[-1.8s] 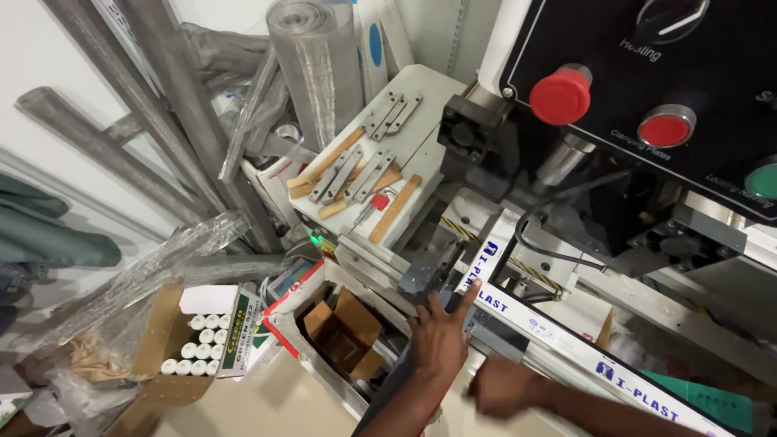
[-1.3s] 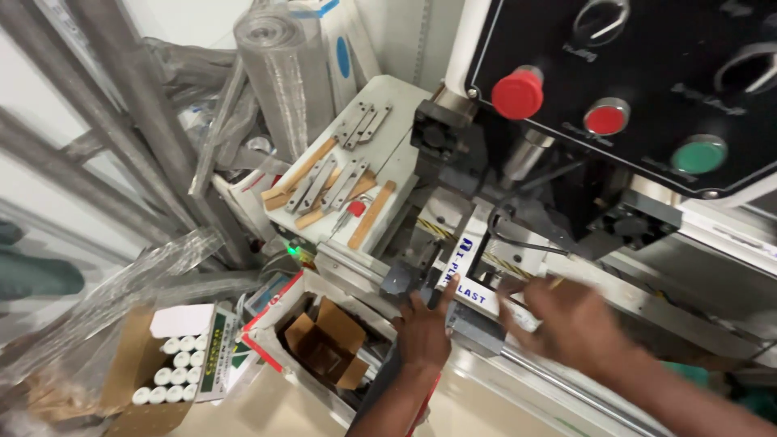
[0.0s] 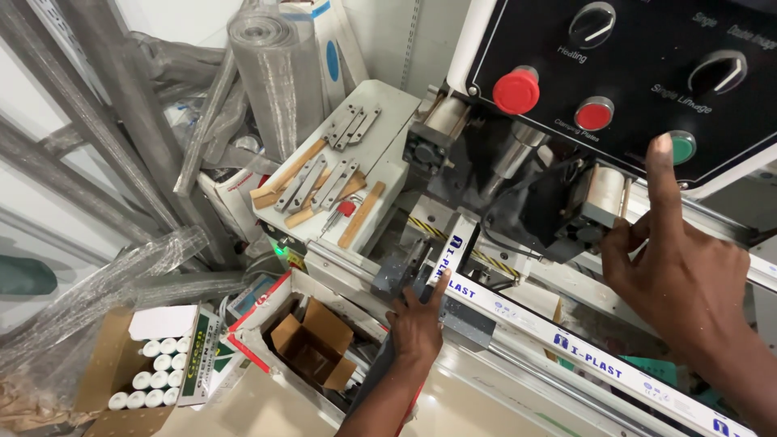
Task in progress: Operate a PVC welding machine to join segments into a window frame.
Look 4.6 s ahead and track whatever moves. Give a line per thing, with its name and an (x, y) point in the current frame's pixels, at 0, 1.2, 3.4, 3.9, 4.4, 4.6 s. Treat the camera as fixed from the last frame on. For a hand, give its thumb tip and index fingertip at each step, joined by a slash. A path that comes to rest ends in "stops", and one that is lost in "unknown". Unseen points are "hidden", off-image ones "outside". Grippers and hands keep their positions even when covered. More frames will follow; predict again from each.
right hand: (627, 245)/(675, 145) (629, 227)/(681, 144) outside outside outside outside

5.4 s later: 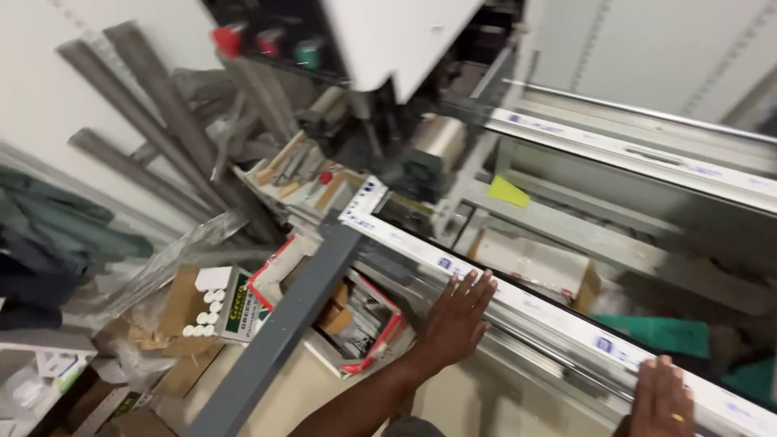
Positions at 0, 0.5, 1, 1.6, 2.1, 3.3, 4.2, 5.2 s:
left hand: (489, 326)/(493, 284) (460, 304)/(444, 258) (463, 306)/(448, 257) (458, 316)/(485, 290) (550, 380)/(576, 345) (566, 418)/(591, 375) outside unknown
right hand: (636, 395)/(649, 367) (565, 381)/(574, 330) (540, 354)/(545, 305) (508, 355)/(513, 300) outside/(707, 414) outside outside unknown

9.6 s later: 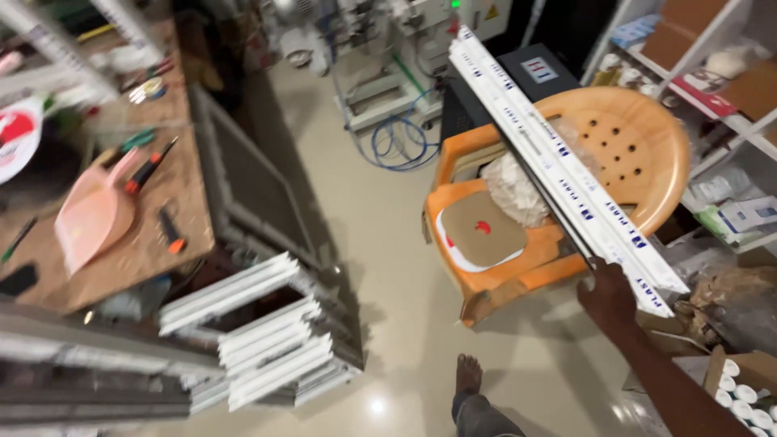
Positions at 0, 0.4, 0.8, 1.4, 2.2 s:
long white I-PLAST PVC profiles: (566, 170) (534, 150) (529, 139) (552, 73) (544, 79)
long white I-PLAST PVC profile: (546, 182) (546, 182) (546, 182) (502, 112) (493, 100)
right hand: (578, 285)/(588, 260) (587, 227)/(606, 213) (583, 234)/(609, 210) (631, 238)/(659, 202) (624, 262)/(646, 239)

